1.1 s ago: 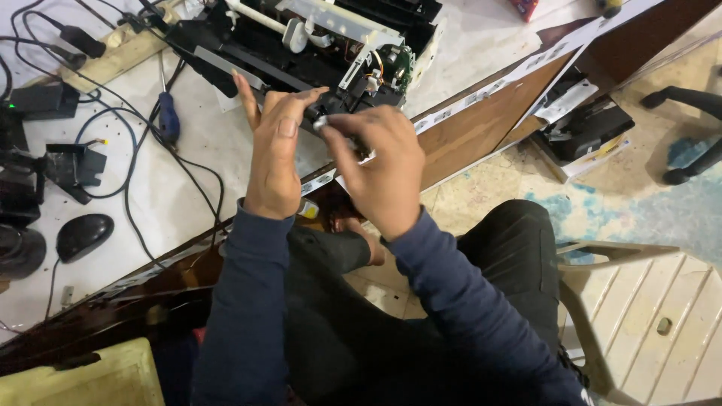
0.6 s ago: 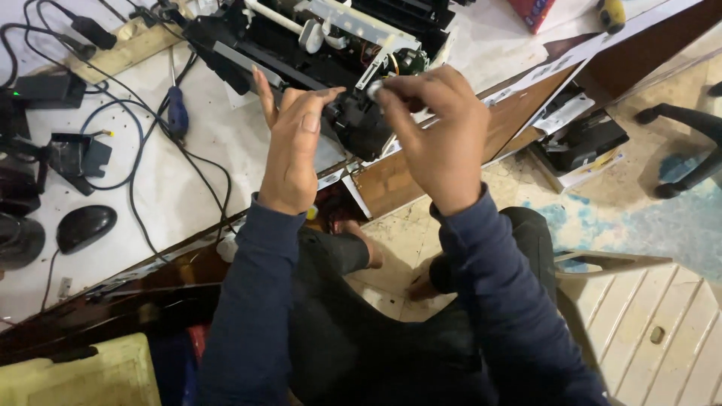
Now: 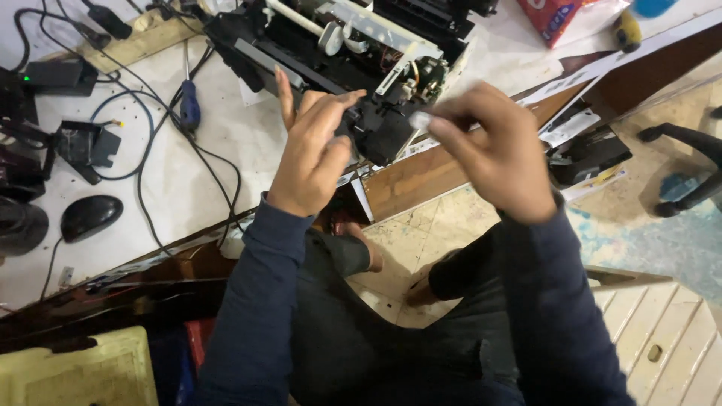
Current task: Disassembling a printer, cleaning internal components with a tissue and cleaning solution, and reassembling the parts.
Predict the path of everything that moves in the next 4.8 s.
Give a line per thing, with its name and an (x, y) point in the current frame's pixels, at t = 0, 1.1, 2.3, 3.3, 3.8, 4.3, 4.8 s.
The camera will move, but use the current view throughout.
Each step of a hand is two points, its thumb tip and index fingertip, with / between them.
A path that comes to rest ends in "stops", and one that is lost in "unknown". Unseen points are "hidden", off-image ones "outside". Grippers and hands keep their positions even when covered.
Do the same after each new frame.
small crumpled white tissue: (420, 121) (419, 253) hidden (406, 246) (432, 235) (430, 235) (433, 240)
left hand: (341, 138)/(368, 99) (362, 155)/(354, 148) (405, 248)/(414, 215) (399, 248)/(405, 234) (418, 230)/(425, 214) (444, 166)/(429, 162) (417, 124)/(431, 74)
right hand: (428, 123)/(431, 116) (419, 251)/(422, 257) (414, 247)/(411, 241) (421, 239)/(392, 244) (435, 240)/(425, 228) (433, 241)/(426, 228) (435, 244)/(428, 234)

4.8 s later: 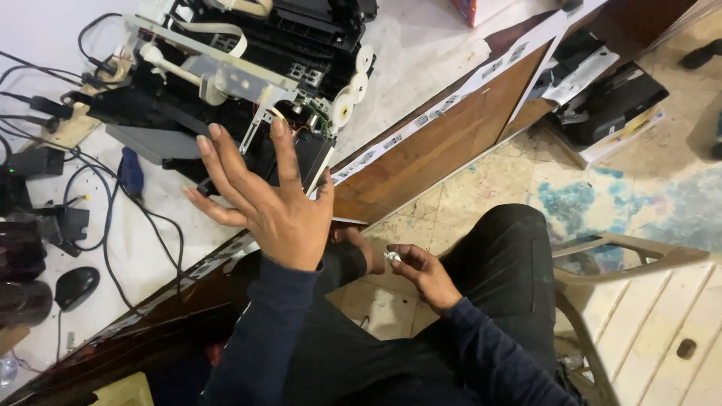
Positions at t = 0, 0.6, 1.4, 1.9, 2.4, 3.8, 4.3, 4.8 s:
left hand: (318, 157)/(273, 126) (330, 146)/(272, 122) (327, 150)/(254, 122) (327, 149)/(254, 122) (344, 166)/(249, 129) (203, 351)/(194, 347) (172, 301)/(170, 294) (203, 308)/(206, 311)

